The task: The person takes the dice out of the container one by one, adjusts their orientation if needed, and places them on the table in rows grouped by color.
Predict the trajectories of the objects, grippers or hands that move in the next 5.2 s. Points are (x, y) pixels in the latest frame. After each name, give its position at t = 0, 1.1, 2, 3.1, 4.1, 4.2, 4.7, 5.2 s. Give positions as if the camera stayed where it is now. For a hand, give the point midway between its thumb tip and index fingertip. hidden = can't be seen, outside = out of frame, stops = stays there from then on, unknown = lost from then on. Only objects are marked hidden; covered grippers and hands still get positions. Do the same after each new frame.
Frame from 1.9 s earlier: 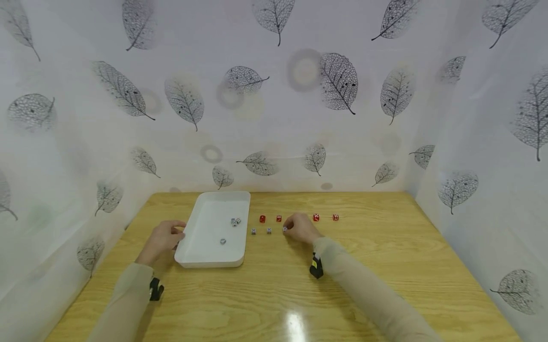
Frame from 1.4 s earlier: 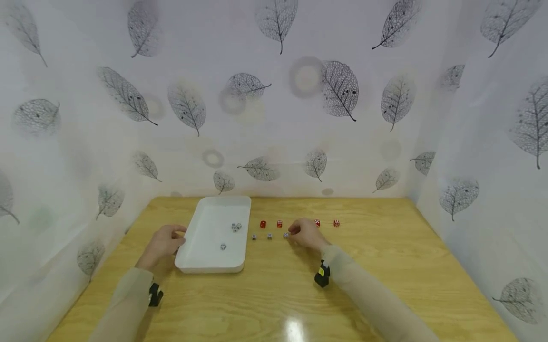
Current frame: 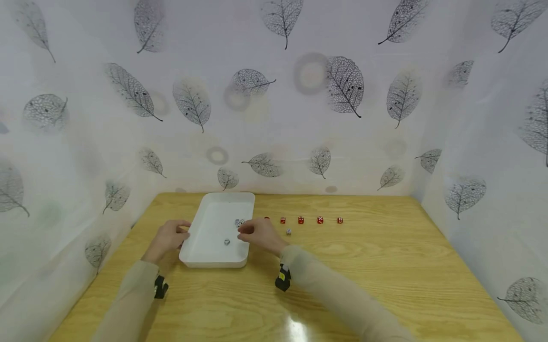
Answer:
small silver die: (227, 241) (227, 241) (227, 241) (234, 233) (257, 231) (259, 231) (278, 227) (298, 222)
right hand: (237, 235) (227, 242) (223, 245) (230, 233) (254, 234) (257, 233) (276, 229) (296, 224)

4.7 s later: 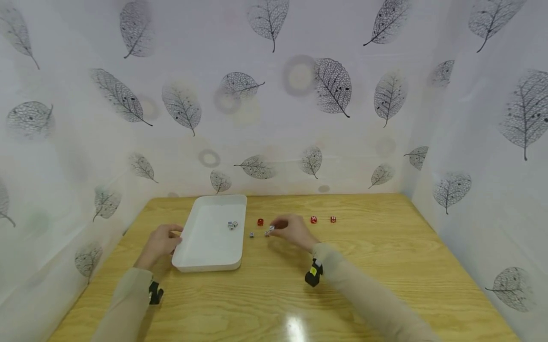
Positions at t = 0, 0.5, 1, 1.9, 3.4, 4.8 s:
small silver die: (271, 228) (291, 223) (297, 231) (298, 231) hidden (298, 231)
right hand: (270, 230) (289, 224) (296, 233) (296, 234) (291, 230) (237, 225)

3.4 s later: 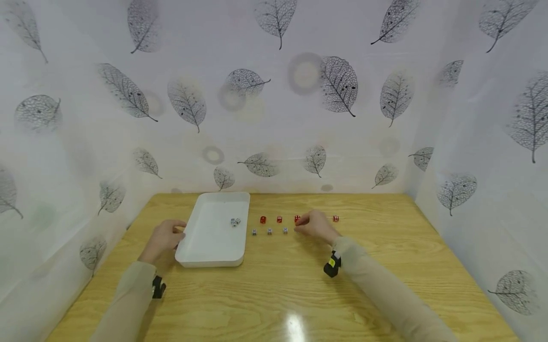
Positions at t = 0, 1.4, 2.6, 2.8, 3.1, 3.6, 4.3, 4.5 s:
right hand: (294, 229) (241, 223) (231, 225) (229, 228) (228, 234) (225, 233) (229, 225) (232, 225)

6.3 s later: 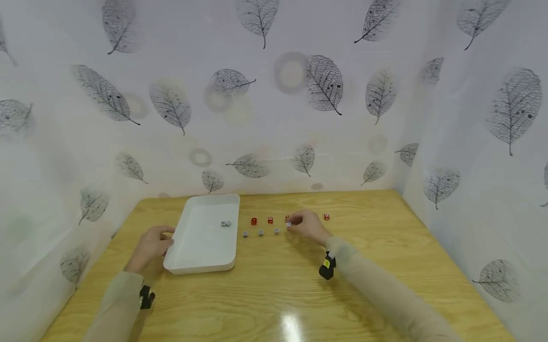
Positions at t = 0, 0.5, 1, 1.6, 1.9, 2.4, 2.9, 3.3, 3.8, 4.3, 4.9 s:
small silver die: (289, 224) (301, 228) (305, 229) stops
right hand: (287, 226) (300, 230) (304, 231) (305, 230) (305, 230) (309, 228) (299, 229) (277, 231) (253, 229) (238, 222) (226, 219)

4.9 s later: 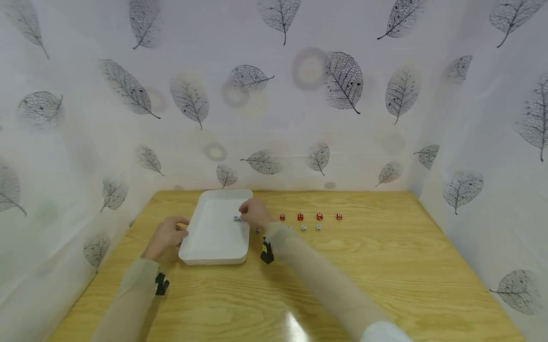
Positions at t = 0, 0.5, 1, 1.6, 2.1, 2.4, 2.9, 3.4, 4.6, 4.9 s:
small silver die: (240, 219) hidden hidden hidden (235, 221) (242, 221) (256, 222) (276, 221) (325, 223) (331, 225)
right hand: (240, 214) (236, 217) (235, 220) (230, 224) (232, 222) (239, 223) (253, 224) (274, 221) (322, 226) (329, 227)

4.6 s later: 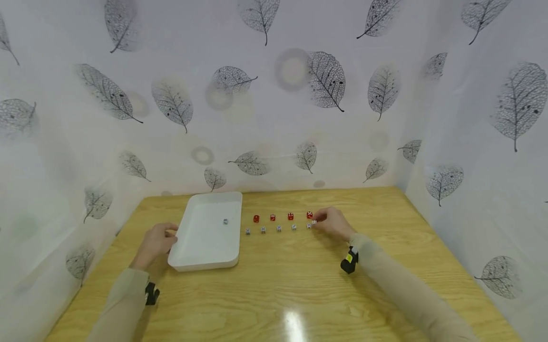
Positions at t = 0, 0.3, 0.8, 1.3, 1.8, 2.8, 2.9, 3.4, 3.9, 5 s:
right hand: (311, 224) (318, 225) (320, 226) (320, 226) (321, 227) (307, 221) (301, 222) (273, 224) (252, 224) (226, 220)

